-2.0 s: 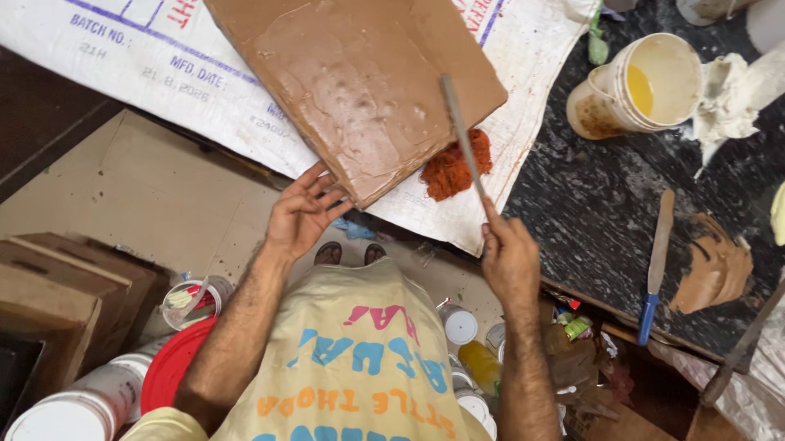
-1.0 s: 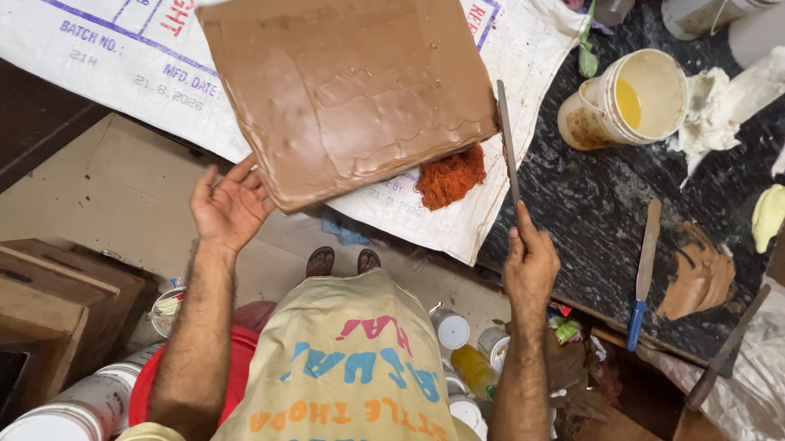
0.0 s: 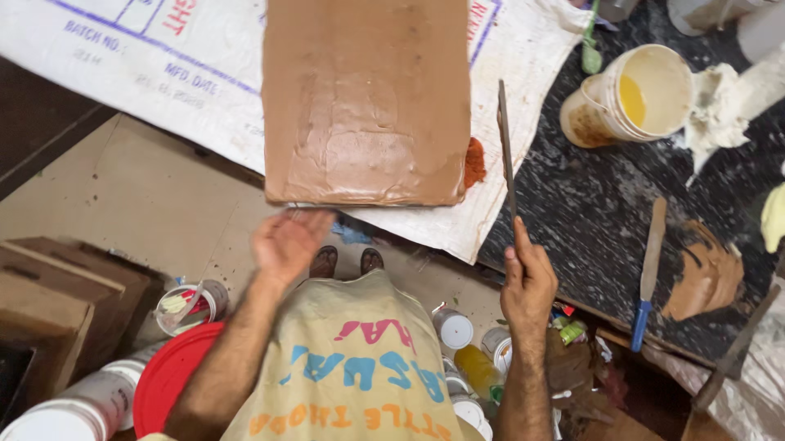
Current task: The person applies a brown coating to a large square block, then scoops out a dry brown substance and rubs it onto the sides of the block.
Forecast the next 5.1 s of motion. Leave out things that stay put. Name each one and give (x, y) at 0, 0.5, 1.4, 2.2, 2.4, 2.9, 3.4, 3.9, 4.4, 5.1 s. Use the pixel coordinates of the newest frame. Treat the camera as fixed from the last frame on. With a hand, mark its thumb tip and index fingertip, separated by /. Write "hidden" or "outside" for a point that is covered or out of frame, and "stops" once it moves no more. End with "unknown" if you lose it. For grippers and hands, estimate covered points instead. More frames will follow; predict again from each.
large brown-coated square block: (367, 80) (392, 87) (422, 87) (373, 81) stops
long black-handled knife: (508, 165) (507, 175) (613, 288) (538, 286) (532, 294) (492, 11) outside outside outside (631, 81)
left hand: (281, 208)/(302, 200) (310, 215)/(333, 177) (350, 236)/(358, 191) (275, 225)/(276, 204) (253, 222)/(251, 209) (161, 183)/(160, 171) (142, 124)/(140, 118) (146, 107)/(145, 105) (165, 142)/(166, 138) (271, 170)/(286, 154)
right hand: (507, 249)/(515, 222) (516, 245)/(519, 217) (580, 317)/(608, 310) (522, 316)/(537, 302) (520, 293)/(537, 281) (556, 74)/(598, 25) outside outside outside (570, 128)/(633, 91)

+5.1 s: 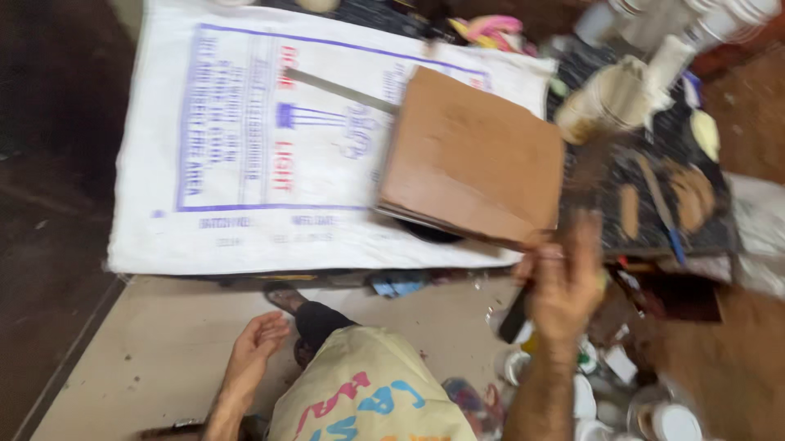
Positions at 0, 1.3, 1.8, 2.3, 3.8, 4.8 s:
large brown-coated square block: (473, 157) (478, 210) (454, 207) (442, 198) (440, 195) (434, 196)
long black-handled knife: (574, 208) (587, 226) (561, 165) (516, 147) (409, 241) (497, 176)
left hand: (274, 341)/(279, 317) (394, 328)/(387, 298) (341, 276)/(338, 252) (332, 257)/(334, 239) stops
right hand: (550, 248)/(578, 214) (585, 261)/(581, 238) (566, 223)/(565, 191) (538, 207)/(537, 180) (469, 275)/(451, 255) (523, 222)/(517, 200)

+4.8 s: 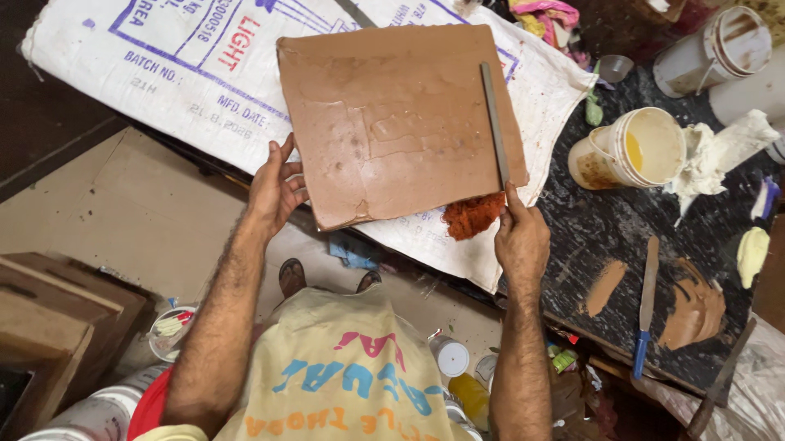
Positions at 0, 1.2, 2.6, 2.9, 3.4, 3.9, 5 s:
large brown-coated square block: (400, 123) (396, 119) (401, 126) (407, 130) (411, 114) (417, 119) (400, 129)
long black-handled knife: (498, 145) (503, 165) (380, 218) (477, 189) (517, 197) (425, 203) (403, 243)
left hand: (270, 145)/(295, 138) (271, 148)/(294, 143) (291, 177)/(313, 170) (315, 214)/(363, 220) (311, 201)/(349, 202) (356, 254)/(368, 212) (382, 281)/(382, 228)
right hand: (503, 208)/(508, 182) (505, 232)/(512, 209) (417, 289)/(416, 257) (476, 271)/(487, 243) (515, 262)/(526, 241) (451, 273)/(445, 243) (440, 307)/(437, 277)

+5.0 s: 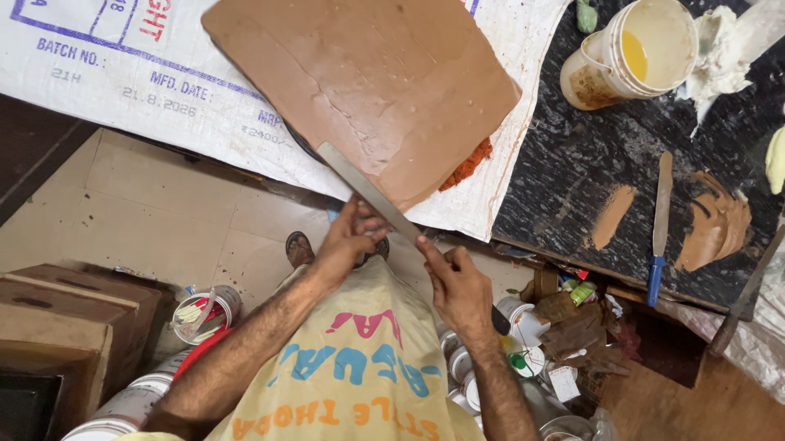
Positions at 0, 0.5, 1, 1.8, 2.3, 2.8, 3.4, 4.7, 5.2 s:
large brown-coated square block: (365, 74) (375, 41) (372, 56) (367, 57) (366, 65) (365, 61) (372, 74) (356, 101) (365, 93)
long black-handled knife: (384, 206) (528, 145) (516, 116) (538, 115) (380, 174) (508, 144) (462, 160) (618, 216) (353, 129)
left hand: (369, 248)/(364, 189) (200, 156)/(273, 141) (247, 155)/(300, 146) (268, 161)/(305, 144) (325, 207)/(322, 162) (294, 186)/(311, 174) (289, 179)/(332, 170) (209, 144)/(262, 122) (206, 121)/(257, 100)
right hand: (432, 269)/(424, 238) (523, 223)/(537, 196) (516, 185)/(526, 158) (532, 185)/(542, 160) (425, 241)/(415, 211) (507, 226)/(518, 197) (476, 233)/(479, 202) (565, 264)/(576, 244) (429, 173)/(399, 156)

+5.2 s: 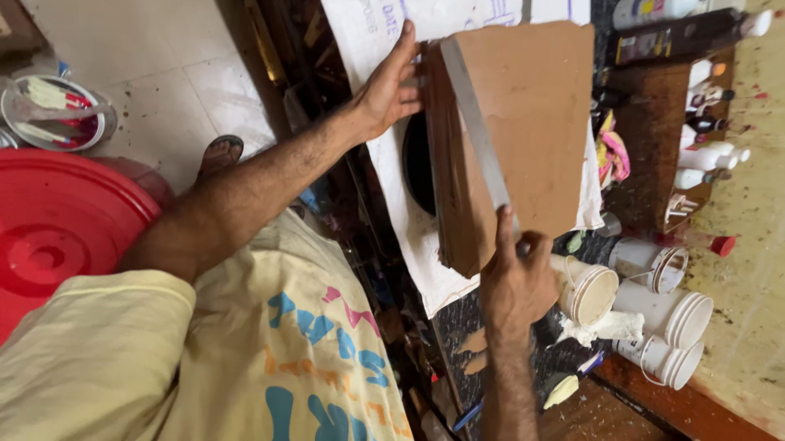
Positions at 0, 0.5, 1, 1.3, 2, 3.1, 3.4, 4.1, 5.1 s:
large brown-coated square block: (515, 141) (515, 130) (520, 126) (550, 147) (536, 147) (534, 118) stops
long black-handled knife: (487, 157) (461, 242) (554, 300) (492, 288) (563, 302) (467, 268) (531, 368) (491, 297) (531, 321)
orange-brown crumbly clump: (587, 263) (587, 263) (587, 263) (587, 263) (587, 263) (587, 263) (587, 263) (586, 275) (505, 216)
left hand: (400, 36)/(413, 45) (409, 17)/(425, 28) (417, 127)/(443, 164) (431, 129)/(458, 179) (371, 67)/(413, 89) (349, 28)/(379, 41) (418, 227)/(414, 221) (521, 226)/(531, 218) (460, 184)/(469, 159)
right hand: (509, 237)/(510, 211) (498, 312)/(490, 278) (506, 340)/(534, 330) (448, 316)/(472, 305) (534, 319)/(566, 299) (473, 336)/(486, 311) (493, 393)/(513, 384) (461, 327)/(478, 321) (512, 339)/(505, 332)

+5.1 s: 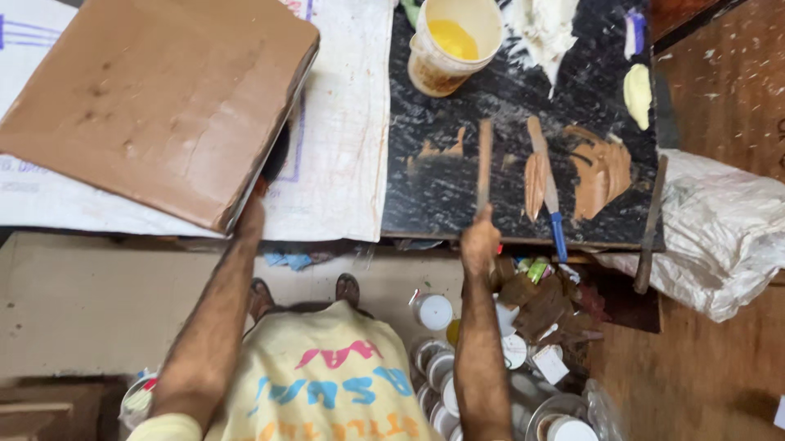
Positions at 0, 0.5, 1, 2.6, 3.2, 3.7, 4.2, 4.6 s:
large brown-coated square block: (166, 98) (178, 104) (96, 160) hidden (188, 164) (130, 187) (134, 182) (170, 131)
long black-handled knife: (483, 181) (486, 217) (452, 299) (363, 226) (445, 205) (404, 215) (199, 210) (277, 257)
left hand: (271, 188)/(253, 167) (246, 235)/(220, 217) (174, 272)/(184, 257) unknown
right hand: (484, 214)/(481, 213) (486, 263)/(490, 239) (445, 269)/(453, 249) (418, 266)/(392, 243) (442, 261)/(447, 234) (411, 244)/(408, 209) (276, 232)/(237, 221) (341, 272)/(300, 259)

